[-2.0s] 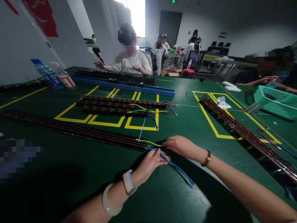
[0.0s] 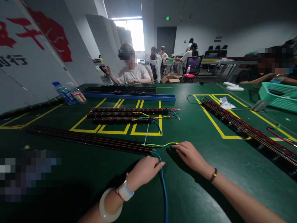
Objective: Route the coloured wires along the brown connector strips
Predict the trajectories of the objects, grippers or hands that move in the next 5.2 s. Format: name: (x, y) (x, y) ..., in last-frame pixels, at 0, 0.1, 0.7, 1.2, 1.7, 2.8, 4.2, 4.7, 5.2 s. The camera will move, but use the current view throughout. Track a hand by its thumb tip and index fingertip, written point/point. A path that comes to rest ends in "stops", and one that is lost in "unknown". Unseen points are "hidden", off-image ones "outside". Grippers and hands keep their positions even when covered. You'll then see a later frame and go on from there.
brown connector strip with blue and yellow-green wires: (89, 139) (88, 141) (86, 140) (124, 136) (129, 133) (133, 125) (132, 122) (131, 126) (131, 126)
brown connector strip with green, red and blue wires: (246, 131) (246, 131) (246, 131) (246, 131) (246, 131) (246, 131) (257, 136) (259, 136) (185, 131)
left hand: (164, 163)/(156, 172) (160, 158)/(152, 166) (136, 146)/(137, 151) (138, 144)/(137, 134) (139, 136)/(136, 123) (147, 128)/(143, 112) (145, 131)/(144, 120) (142, 145)/(145, 135) (148, 160)/(156, 155)
right hand: (178, 152)/(173, 148) (171, 152)/(167, 146) (152, 153)/(152, 147) (194, 140)/(192, 134) (192, 137)/(193, 134) (195, 125)/(195, 122) (246, 138)/(255, 138) (258, 139)/(255, 134) (189, 131)/(190, 128)

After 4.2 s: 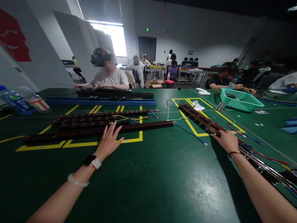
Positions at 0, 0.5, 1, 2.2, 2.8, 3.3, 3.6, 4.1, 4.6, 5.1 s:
brown connector strip with green, red and blue wires: (217, 132) (218, 131) (159, 132) (66, 157) (69, 157) (67, 159) (68, 156) (63, 157) (66, 153) (64, 155)
left hand: (123, 138)/(121, 127) (118, 154)/(121, 143) (123, 170)/(131, 163) (128, 197)/(136, 190) (148, 214)/(153, 202) (153, 208)/(157, 199) (152, 186)/(152, 186) (138, 153)/(145, 158) (140, 155)/(145, 156) (141, 155)/(144, 156)
right hand: (212, 135)/(218, 133) (218, 134)/(217, 130) (163, 134)/(165, 131) (112, 151)/(112, 143) (145, 161)/(149, 151) (145, 161)/(152, 155) (145, 164)/(150, 156) (144, 156)/(146, 157) (142, 155)/(147, 156) (147, 157)/(152, 158)

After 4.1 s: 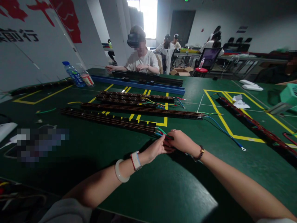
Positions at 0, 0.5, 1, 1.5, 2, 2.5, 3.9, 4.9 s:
left hand: (165, 136)/(171, 143) (168, 138)/(171, 140) (168, 138)/(171, 140) (168, 141)/(169, 142) (169, 139)/(172, 142) (167, 138)/(172, 142) stops
right hand: (169, 140)/(170, 142) (169, 138)/(172, 141) (172, 142)/(177, 144) (171, 149)/(169, 148) (176, 166)/(176, 148) (190, 156)/(184, 156) (184, 129)/(185, 127) (160, 124)/(163, 125)

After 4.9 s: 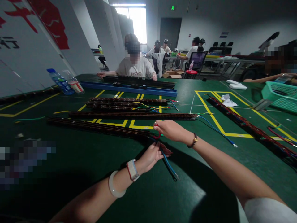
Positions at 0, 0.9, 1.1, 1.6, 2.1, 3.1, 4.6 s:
brown connector strip with green, red and blue wires: (101, 128) (100, 127) (100, 128) (99, 129) (101, 130) (102, 129) (98, 133)
left hand: (161, 144)/(164, 146) (161, 144)/(163, 149) (159, 146)/(158, 155) (162, 148)/(157, 158) (162, 155)/(158, 159) (164, 150)/(162, 155) (163, 151)/(164, 151)
right hand: (154, 129)/(157, 130) (181, 132)/(178, 129) (179, 137)/(176, 134) (175, 136)/(172, 132) (159, 137)/(156, 140) (169, 155)/(175, 153) (174, 147)/(168, 145)

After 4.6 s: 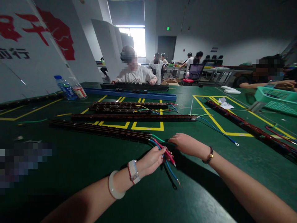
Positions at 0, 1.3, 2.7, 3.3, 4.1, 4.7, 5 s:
left hand: (167, 148)/(167, 149) (167, 148)/(168, 150) (163, 147)/(166, 151) (168, 149)/(159, 162) (167, 156)/(159, 163) (170, 160)/(163, 165) (172, 157)/(174, 159)
right hand: (177, 146)/(171, 145) (174, 159)/(167, 155) (180, 140)/(175, 135) (179, 139)/(173, 136) (172, 151)/(165, 143) (174, 152)/(179, 147) (173, 156)/(179, 156)

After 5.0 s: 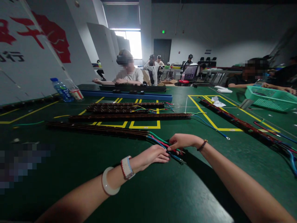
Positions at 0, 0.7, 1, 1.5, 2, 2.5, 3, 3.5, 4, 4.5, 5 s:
left hand: (167, 150)/(169, 153) (165, 145)/(168, 147) (166, 146)/(168, 148) (167, 148)/(167, 149) (168, 149)/(167, 151) (167, 147)/(168, 148) (163, 147)/(167, 149) (165, 149)/(167, 149) (165, 149)/(166, 149) (164, 146)/(166, 148) (156, 149)/(153, 158)
right hand: (168, 151)/(174, 151) (166, 148)/(175, 152) (172, 147)/(178, 148) (170, 137)/(168, 138) (163, 131)/(162, 132) (170, 149)/(161, 142) (164, 139)/(161, 141) (145, 132)/(153, 138) (146, 137)/(147, 136) (170, 142)/(168, 132) (168, 143)/(166, 133)

